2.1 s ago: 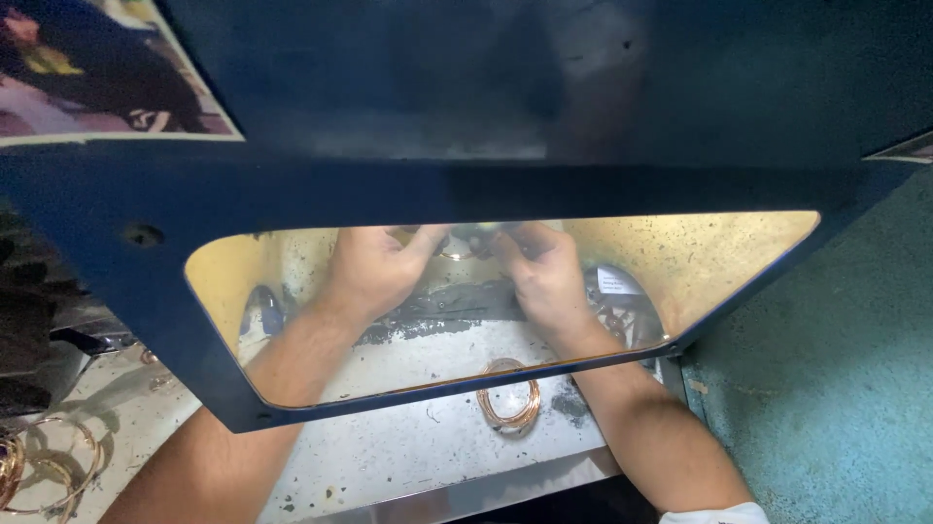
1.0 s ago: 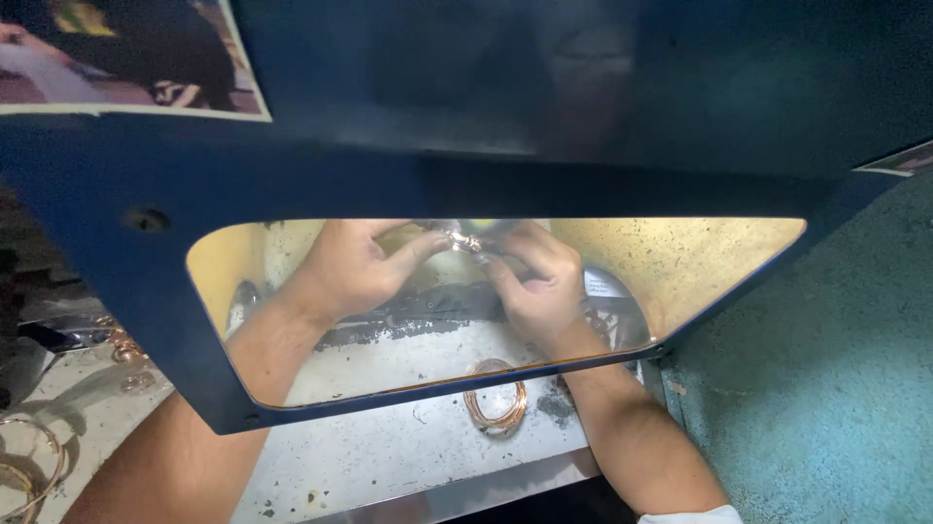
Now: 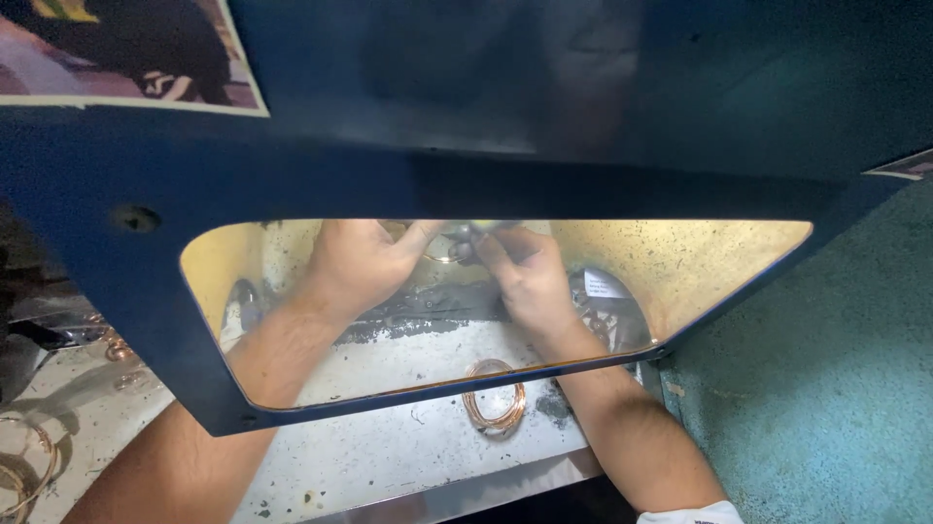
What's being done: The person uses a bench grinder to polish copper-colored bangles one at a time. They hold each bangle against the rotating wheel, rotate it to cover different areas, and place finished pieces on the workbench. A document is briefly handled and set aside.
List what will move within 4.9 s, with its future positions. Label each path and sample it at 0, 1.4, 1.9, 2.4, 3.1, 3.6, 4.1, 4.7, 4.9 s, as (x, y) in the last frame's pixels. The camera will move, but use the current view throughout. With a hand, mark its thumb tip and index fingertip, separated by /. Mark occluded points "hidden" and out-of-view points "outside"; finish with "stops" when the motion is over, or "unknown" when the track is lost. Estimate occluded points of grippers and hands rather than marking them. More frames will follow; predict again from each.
copper bangle: (450, 247) (471, 359) (477, 335) (484, 270) (479, 270) (477, 271) (471, 261) (456, 293) (449, 289)
left hand: (441, 202)/(443, 193) (463, 354)/(483, 346) (465, 308)/(485, 275) (465, 277)/(482, 260) (465, 277)/(459, 272) (465, 270)/(464, 264) (468, 267)/(459, 270) (460, 269)/(475, 265) (463, 274)/(468, 266)
right hand: (470, 232)/(455, 243) (487, 388)/(470, 392) (489, 369)/(478, 367) (469, 299)/(466, 284) (472, 289)/(461, 287) (468, 280)/(459, 279) (479, 269)/(475, 261) (477, 274)/(478, 257) (475, 283)/(479, 259)

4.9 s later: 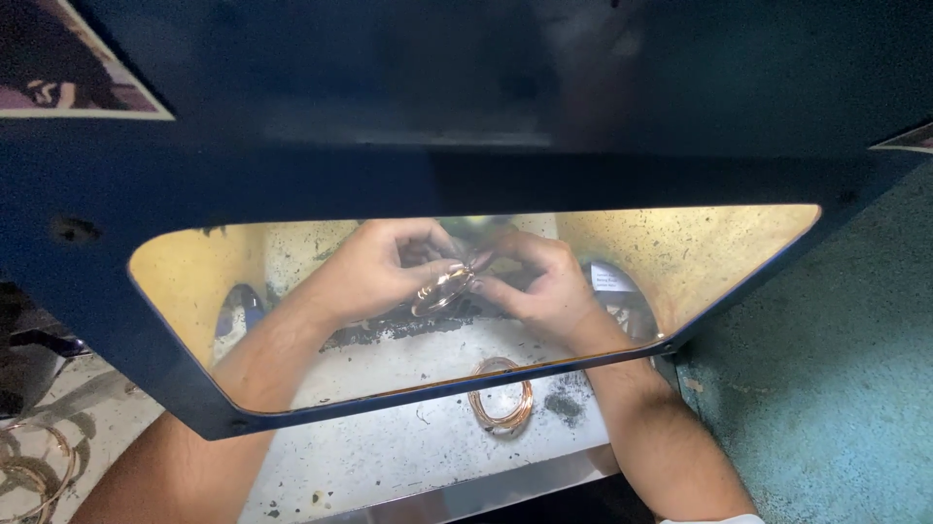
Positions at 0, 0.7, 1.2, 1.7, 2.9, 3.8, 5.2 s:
copper bangle: (443, 288) (470, 258) (463, 255) (454, 242) outside hidden hidden
copper bangle: (500, 394) (500, 394) (500, 394) (500, 394) (500, 394) (477, 392) (425, 394)
copper bangle: hidden hidden hidden hidden hidden (492, 384) (479, 317)
left hand: (457, 273)/(463, 264) (470, 285)/(467, 254) (449, 268)/(451, 249) (460, 252)/(460, 237) outside (476, 422)/(475, 414) (454, 424)/(440, 401)
right hand: (470, 281)/(474, 256) (473, 248)/(486, 237) (476, 266)/(477, 247) (463, 244)/(458, 242) (463, 272)/(453, 259) (463, 268)/(463, 258) (477, 293)/(472, 275)

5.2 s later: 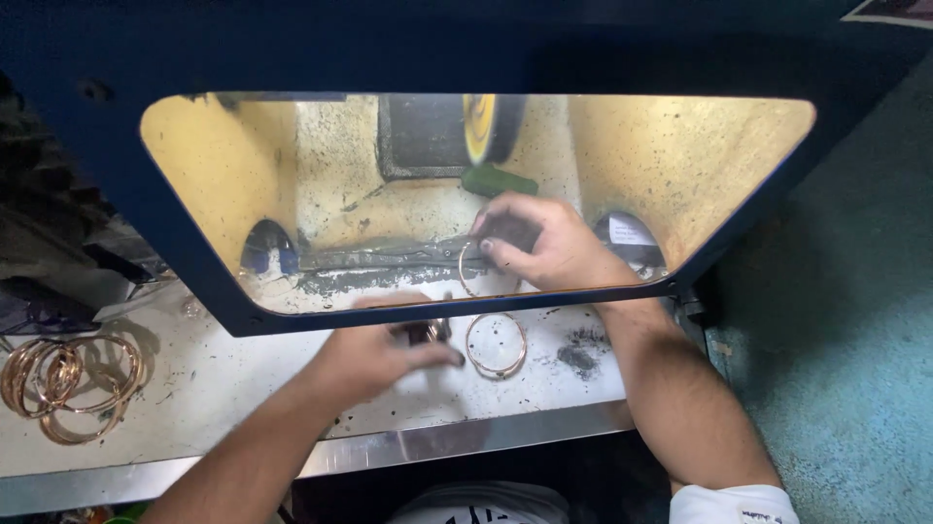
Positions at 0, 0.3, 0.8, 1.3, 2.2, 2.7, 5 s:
copper bangle: (433, 333) (448, 347) (462, 229) (459, 201) (472, 179) (466, 208) outside
copper bangle: (490, 268) (495, 265) (504, 300) stops
left hand: (459, 362)/(448, 341) (456, 368)/(443, 359) (485, 235)/(480, 223) (478, 217)/(471, 187) (465, 187)/(464, 173) (463, 223)/(450, 161) outside
right hand: (483, 240)/(479, 222) (491, 242)/(480, 230) (488, 243)/(477, 224) (476, 210)/(470, 194) (482, 184)/(492, 165) (469, 219)/(466, 209) unknown

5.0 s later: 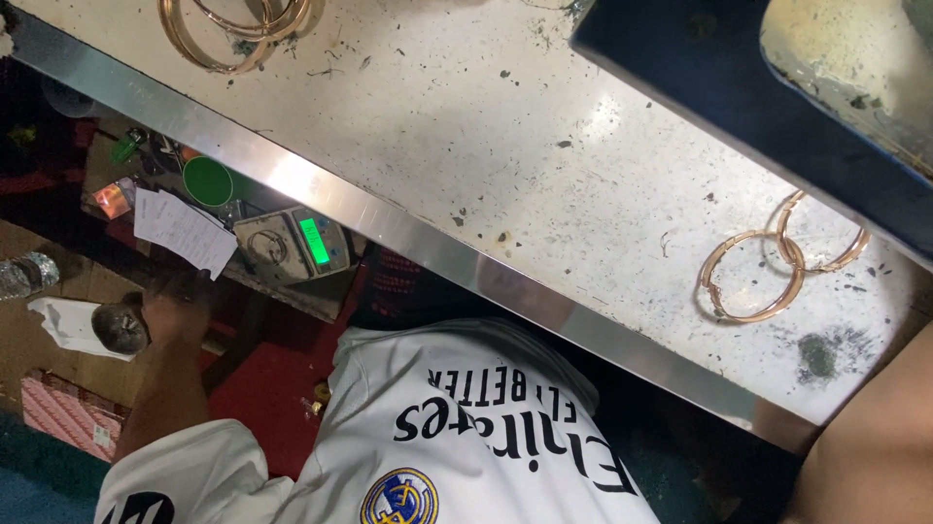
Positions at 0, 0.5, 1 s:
copper bangle: (265, 246) (265, 246) (251, 267)
left hand: (203, 273)/(197, 276) (203, 272)/(197, 281) (269, 259)/(251, 256)

